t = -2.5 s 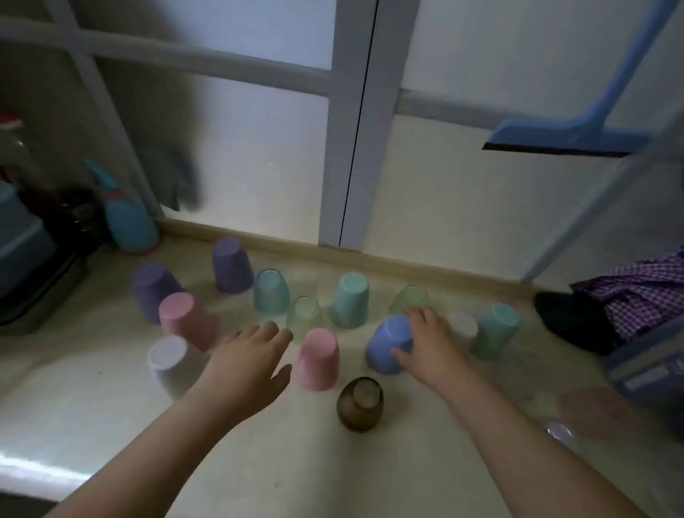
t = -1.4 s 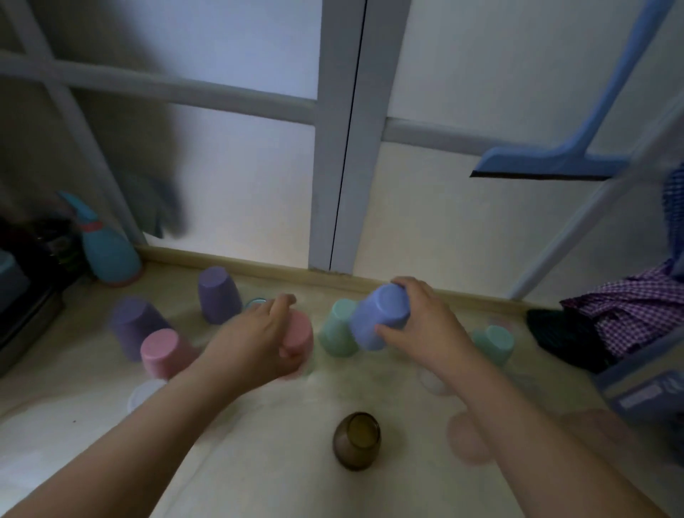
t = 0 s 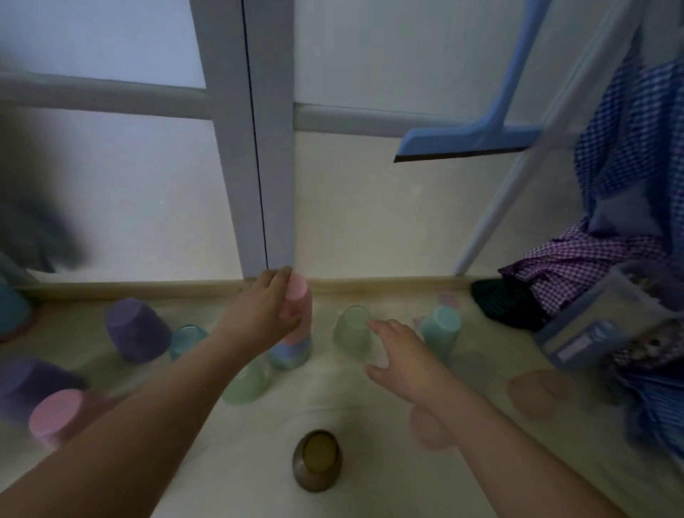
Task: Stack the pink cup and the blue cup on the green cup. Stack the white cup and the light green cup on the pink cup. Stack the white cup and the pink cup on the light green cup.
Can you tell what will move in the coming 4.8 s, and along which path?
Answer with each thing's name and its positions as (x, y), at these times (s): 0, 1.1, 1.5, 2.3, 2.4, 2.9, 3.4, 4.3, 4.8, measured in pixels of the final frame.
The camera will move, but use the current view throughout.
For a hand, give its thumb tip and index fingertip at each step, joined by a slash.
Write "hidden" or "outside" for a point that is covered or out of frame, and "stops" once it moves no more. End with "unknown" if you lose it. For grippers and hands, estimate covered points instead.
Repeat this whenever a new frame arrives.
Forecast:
opaque pink cup: (296, 309) (288, 327) stops
white cup: hidden (408, 327) (391, 300) (303, 292) (305, 292) (292, 312) stops
opaque light green cup: (440, 331) (444, 333) (424, 319) (367, 292) (366, 291) (307, 222) (288, 272) (291, 280) (291, 280)
left hand: (301, 314)/(288, 264) (415, 338)/(410, 291) (404, 310)/(390, 251) (311, 300)/(306, 247) (314, 296)/(310, 244) (259, 280)/(236, 213) (232, 306)/(221, 268) (502, 387)/(506, 354) (460, 390)/(457, 357)
right hand: (360, 364)/(366, 318) (453, 331)/(448, 293) (428, 318)/(423, 293) (365, 295)/(363, 245) (363, 294)/(361, 242) (305, 218)/(303, 153) (275, 278)/(268, 224) (578, 413)/(582, 393) (497, 407)/(493, 366)

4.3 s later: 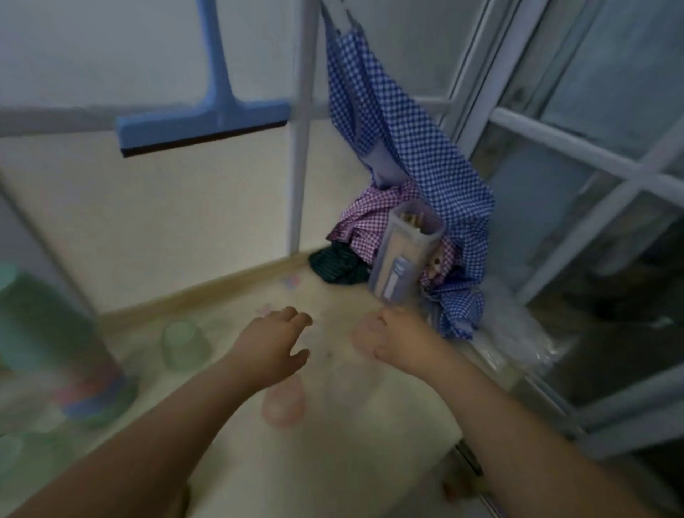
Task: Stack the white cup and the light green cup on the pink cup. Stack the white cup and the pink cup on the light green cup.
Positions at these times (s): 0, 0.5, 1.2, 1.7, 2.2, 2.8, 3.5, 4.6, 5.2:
opaque pink cup: outside outside outside outside outside outside (2, 287) (28, 319) (28, 319)
left hand: (311, 346)/(313, 314) (269, 367)/(266, 335) outside outside unknown
right hand: (374, 341)/(379, 323) (308, 366)/(304, 330) outside outside outside outside outside outside outside

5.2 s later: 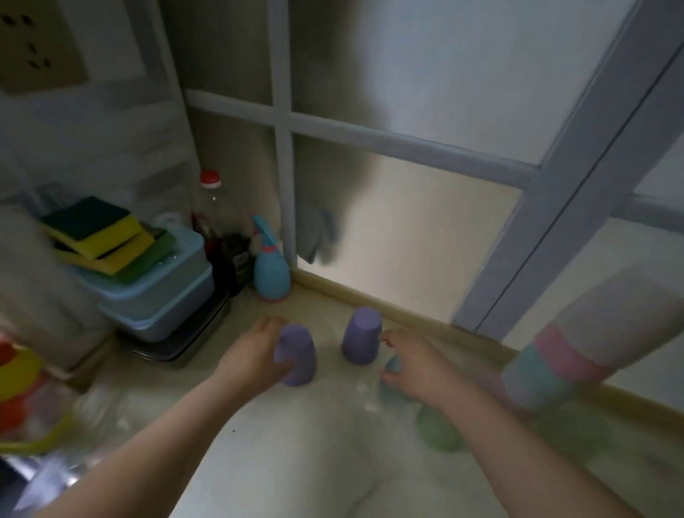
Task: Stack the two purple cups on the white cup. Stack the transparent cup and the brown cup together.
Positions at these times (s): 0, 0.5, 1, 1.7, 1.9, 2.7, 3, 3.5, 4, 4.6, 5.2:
purple cup: (362, 335) (362, 335) (356, 341) (614, 214) outside (635, 304) stops
purple cup: (296, 354) (299, 356) (272, 363) (433, 258) (506, 228) (666, 175) outside outside stops
left hand: (293, 358)/(286, 319) (307, 357)/(295, 321) (280, 366)/(272, 315) (458, 265)/(455, 198) (544, 229)/(537, 162) outside outside outside (547, 372)/(534, 333) (456, 476)/(451, 427) (470, 444)/(456, 386)
right hand: (378, 371)/(378, 334) (371, 366)/(374, 334) (356, 341)/(356, 312) (639, 216)/(660, 126) outside outside outside outside (639, 492)/(625, 430) outside outside/(556, 501)

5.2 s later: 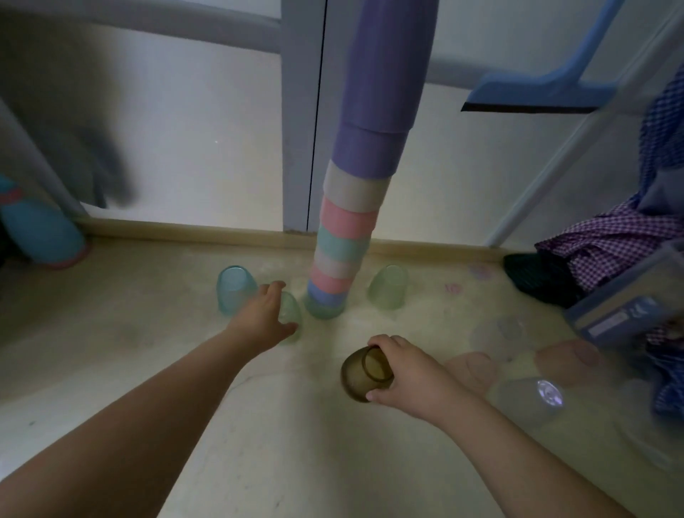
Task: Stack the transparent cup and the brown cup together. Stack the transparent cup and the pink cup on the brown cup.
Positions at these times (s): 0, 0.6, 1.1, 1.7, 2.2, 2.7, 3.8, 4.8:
translucent brown cup: (366, 373) (436, 348) (510, 355) (479, 371) (479, 384) stops
transparent green cup: (286, 315) (343, 325) (410, 321) (435, 324) (503, 344) (490, 356) (483, 373) (483, 373)
clear plastic cup: (528, 402) (528, 402) (528, 402) (528, 402) (528, 402) (526, 395) (496, 345) (495, 358)
transparent green cup: (388, 286) (388, 286) (388, 286) (388, 286) (388, 286) (388, 286) (388, 286) (405, 283)
left hand: (298, 325)/(281, 281) (356, 343)/(358, 291) (427, 339)/(420, 285) (460, 342)/(445, 285) (537, 362)/(527, 307) (522, 374)/(511, 317) (447, 313)/(437, 287) (428, 298)/(414, 260)
right hand: (364, 391)/(365, 338) (427, 368)/(439, 316) (506, 374)/(505, 325) (484, 388)/(475, 341) (555, 394)/(550, 339) (547, 418)/(540, 367) (528, 364)/(501, 314) (531, 367)/(535, 299)

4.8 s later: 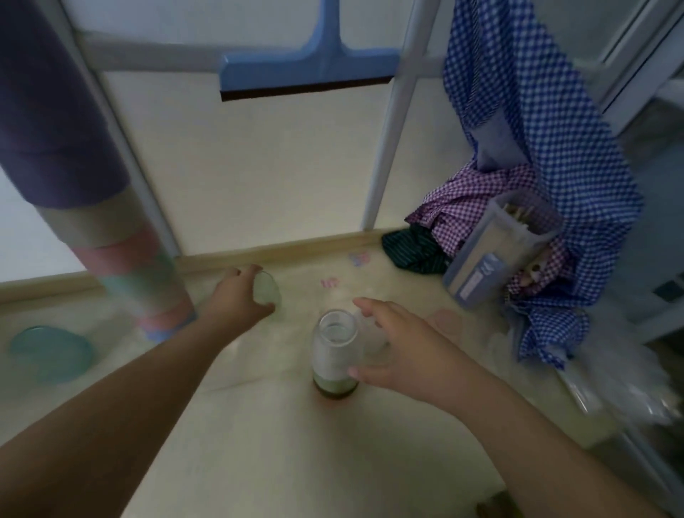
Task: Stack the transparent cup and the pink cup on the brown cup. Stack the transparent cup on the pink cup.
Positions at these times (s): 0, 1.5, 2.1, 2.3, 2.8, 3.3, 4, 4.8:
transparent green cup: (264, 293) (337, 338) stops
transparent pink cup: (444, 326) (444, 335) (436, 318) (443, 307) (373, 281) (348, 315) (338, 317) (338, 317)
clear plastic cup: (372, 334) (372, 334) (372, 334) (372, 334) (372, 334) (372, 334) (368, 321) (354, 287)
left hand: (275, 306)/(258, 268) (349, 278)/(337, 253) (340, 262)/(335, 246) (340, 261)/(337, 243) (301, 274)/(298, 256) (281, 312)/(277, 292) (265, 350)/(265, 331) (243, 327)/(239, 311)
right hand: (343, 371)/(350, 292) (444, 342)/(449, 299) (435, 326)/(439, 301) (430, 324)/(435, 287) (372, 295)/(356, 221) (343, 335)/(341, 254) (362, 337)/(364, 299) (358, 303)/(336, 238)

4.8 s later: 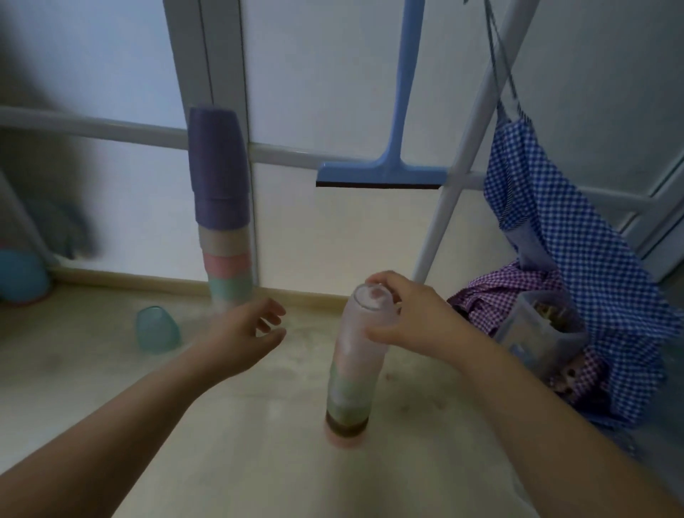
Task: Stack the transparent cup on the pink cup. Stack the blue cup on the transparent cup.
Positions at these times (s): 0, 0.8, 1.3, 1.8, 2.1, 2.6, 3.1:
transparent blue cup: (157, 329) (157, 329) (157, 329) (159, 328) (142, 291) (341, 256) (373, 298)
left hand: (285, 329)/(285, 317) (219, 324)/(221, 312) (136, 329)/(128, 295) (151, 328)/(147, 298) (134, 299)/(124, 250) (355, 263)/(343, 211) (391, 309)/(377, 261)
right hand: (364, 326)/(361, 279) (254, 300)/(263, 256) (181, 343)/(192, 322) (186, 339)/(195, 316) (180, 303)/(187, 270) (394, 301)/(406, 266) (437, 324)/(443, 287)

